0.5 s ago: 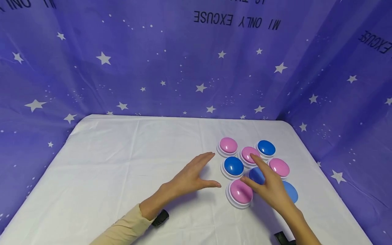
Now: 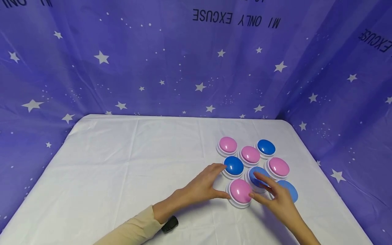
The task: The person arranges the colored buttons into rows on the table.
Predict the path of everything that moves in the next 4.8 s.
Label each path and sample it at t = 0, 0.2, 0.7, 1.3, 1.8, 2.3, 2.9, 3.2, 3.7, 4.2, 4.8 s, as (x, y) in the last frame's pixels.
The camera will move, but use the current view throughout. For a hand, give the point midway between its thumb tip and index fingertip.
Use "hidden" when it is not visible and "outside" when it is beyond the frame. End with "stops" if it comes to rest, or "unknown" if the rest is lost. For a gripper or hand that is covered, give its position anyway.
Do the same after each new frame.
pink button with white base: (240, 193) (240, 193) (240, 193) (240, 193) (240, 193) (240, 193) (234, 182) (225, 174) (209, 161) (199, 153) (196, 150)
left hand: (228, 183) (230, 186) (234, 190) (236, 193) (236, 194) (237, 194) (231, 184) (222, 175) (206, 163) (195, 154) (193, 150)
right hand: (251, 185) (250, 190) (249, 194) (246, 196) (244, 195) (244, 195) (239, 184) (230, 175) (214, 161) (203, 153) (199, 149)

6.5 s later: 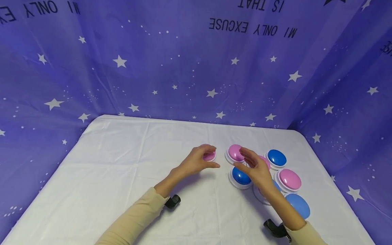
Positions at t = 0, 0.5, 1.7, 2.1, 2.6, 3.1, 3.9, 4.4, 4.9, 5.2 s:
dark blue button with white base: (241, 176) (241, 176) (242, 176) (241, 174) (239, 166) (229, 158) (194, 149) (180, 151) (179, 154) (182, 153)
left hand: (217, 158) (231, 170) (238, 176) (238, 175) (236, 166) (225, 159) (190, 150) (175, 152) stops
right hand: (237, 156) (253, 172) (245, 177) (245, 175) (244, 166) (235, 159) (198, 149) (182, 150) stops

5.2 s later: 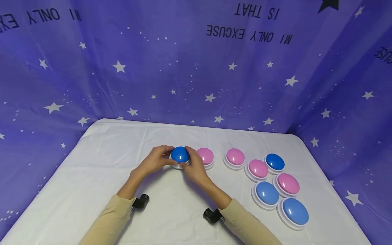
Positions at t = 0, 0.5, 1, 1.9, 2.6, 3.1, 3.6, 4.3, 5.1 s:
pink button with white base: (235, 159) (235, 159) (235, 159) (235, 159) (235, 159) (235, 158) (236, 154) (238, 149) (232, 146)
left hand: (175, 157) (175, 158) (177, 155) (216, 151) (224, 158) (226, 162) (230, 155) (232, 148) (226, 147)
right hand: (182, 155) (180, 156) (180, 156) (232, 149) (238, 160) (238, 159) (240, 155) (243, 149) (238, 146)

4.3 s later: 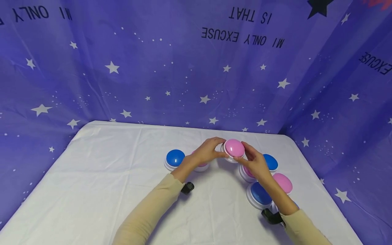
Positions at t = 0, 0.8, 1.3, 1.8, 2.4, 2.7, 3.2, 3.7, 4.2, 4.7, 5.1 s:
pink button with white base: (233, 150) (227, 147) (212, 149) (190, 151) (159, 155) (146, 158) (144, 158) (149, 160) stops
left hand: (227, 150) (221, 148) (205, 151) (185, 153) (153, 159) (139, 162) (138, 161) (142, 163) (141, 165) (141, 162) (152, 154)
right hand: (238, 149) (233, 147) (216, 149) (195, 150) (163, 154) (149, 157) (148, 157) (152, 159) (149, 161) (150, 158) (163, 154)

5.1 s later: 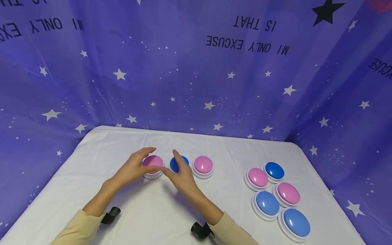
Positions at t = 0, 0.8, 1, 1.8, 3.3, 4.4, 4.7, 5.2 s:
light blue button with white base: (266, 205) (266, 205) (266, 205) (266, 205) (266, 204) (256, 178) (248, 172) (232, 165)
left hand: (156, 159) (208, 170) (219, 174) (257, 199) (261, 207) (252, 178) (244, 171) (228, 165)
right hand: (166, 159) (229, 168) (244, 173) (274, 197) (269, 205) (263, 179) (255, 173) (238, 166)

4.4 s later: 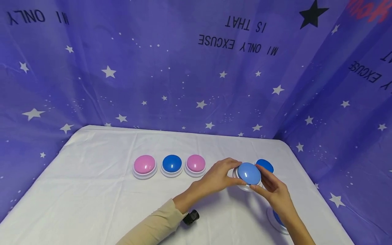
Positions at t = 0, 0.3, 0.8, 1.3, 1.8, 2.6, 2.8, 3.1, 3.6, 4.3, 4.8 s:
light blue button with white base: (248, 176) (240, 170) (225, 163) (204, 161) (182, 157) (144, 156) (135, 157) (122, 160) (115, 161) (115, 166) (115, 167)
left hand: (244, 175) (236, 169) (221, 163) (200, 161) (177, 158) (137, 156) (128, 157) (114, 160) (107, 162) (106, 167) (107, 168)
right hand: (254, 176) (247, 170) (230, 164) (208, 161) (184, 157) (146, 154) (137, 156) (125, 159) (117, 160) (117, 165) (115, 165)

